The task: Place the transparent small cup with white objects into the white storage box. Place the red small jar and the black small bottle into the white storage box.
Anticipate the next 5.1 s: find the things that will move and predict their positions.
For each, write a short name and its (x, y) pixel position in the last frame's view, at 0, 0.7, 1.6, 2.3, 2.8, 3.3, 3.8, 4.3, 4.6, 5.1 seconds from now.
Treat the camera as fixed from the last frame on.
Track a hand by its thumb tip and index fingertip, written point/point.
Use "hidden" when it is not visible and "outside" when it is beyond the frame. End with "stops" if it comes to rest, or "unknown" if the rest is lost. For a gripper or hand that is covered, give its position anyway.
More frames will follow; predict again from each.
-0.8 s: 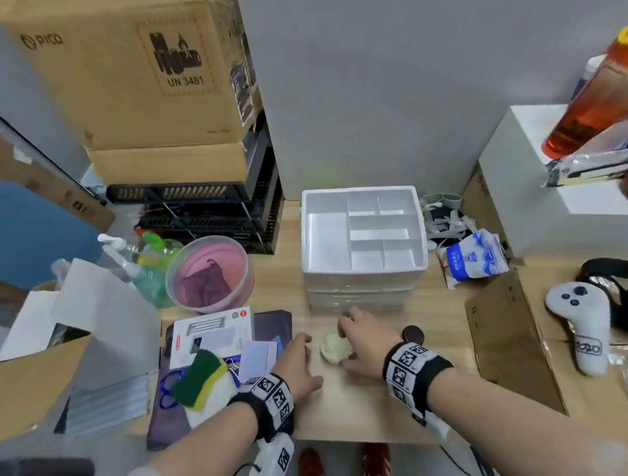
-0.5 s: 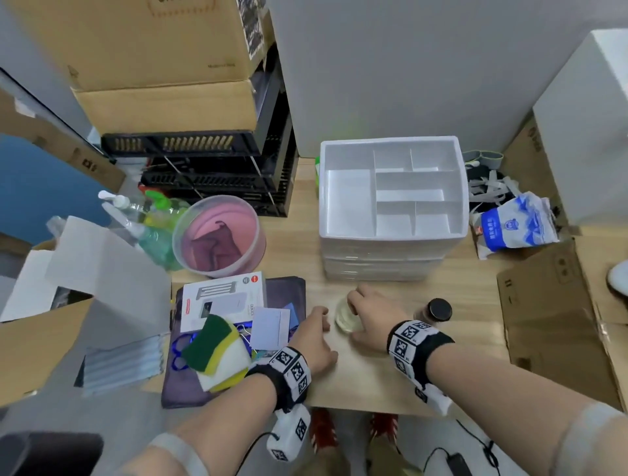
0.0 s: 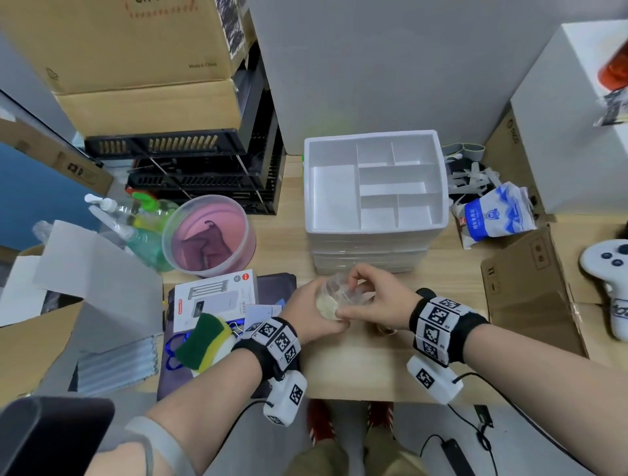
small transparent cup with white contents: (335, 297) (346, 296) (351, 294) (342, 179) (331, 200) stops
small red jar with gold lid: (385, 329) (385, 329) (385, 329) (385, 329) (385, 329) (385, 322) (378, 307) (378, 306) (369, 310) (368, 318)
small black-capped bottle: (425, 294) (425, 294) (425, 294) (425, 294) (425, 294) (425, 294) (425, 294) (425, 294) (423, 299) (409, 299)
left hand: (348, 320)/(343, 289) (351, 325)/(362, 301) (363, 323)/(355, 310) (342, 224)/(316, 164) (326, 232)/(317, 201) (362, 353)/(356, 319) (373, 327)/(371, 305) (376, 323)/(381, 309) (374, 328)/(369, 316) (373, 339)/(374, 320)
right hand: (338, 314)/(353, 291) (352, 308)/(348, 278) (351, 302)/(353, 282) (333, 194)/(336, 156) (354, 201)/(360, 181) (384, 337)/(382, 307) (373, 313)/(368, 284) (376, 311)/(371, 285) (403, 297)/(407, 269) (405, 310)/(410, 291)

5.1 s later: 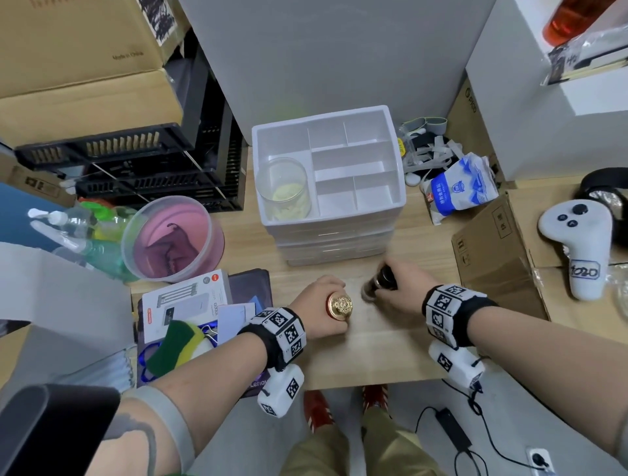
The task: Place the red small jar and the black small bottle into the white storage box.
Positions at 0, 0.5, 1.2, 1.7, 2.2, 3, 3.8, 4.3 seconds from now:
small red jar with gold lid: (339, 306) (352, 310) (345, 320) (344, 315) (326, 243) (331, 166) (340, 197) (339, 186)
small black-capped bottle: (380, 282) (368, 273) (360, 284) (353, 276) (372, 212) (361, 116) (326, 145) (326, 145)
left hand: (346, 326)/(346, 306) (356, 330)/(365, 311) (349, 342)/(363, 309) (349, 338)/(359, 299) (355, 274)/(338, 234) (339, 194)/(339, 170) (320, 206)/(330, 199) (313, 213)/(318, 206)
right hand: (376, 293)/(380, 274) (367, 282)/(361, 253) (354, 263)/(381, 280) (346, 269)/(366, 278) (358, 227)/(363, 205) (352, 120)/(358, 94) (360, 135)/(341, 118) (357, 157)/(339, 143)

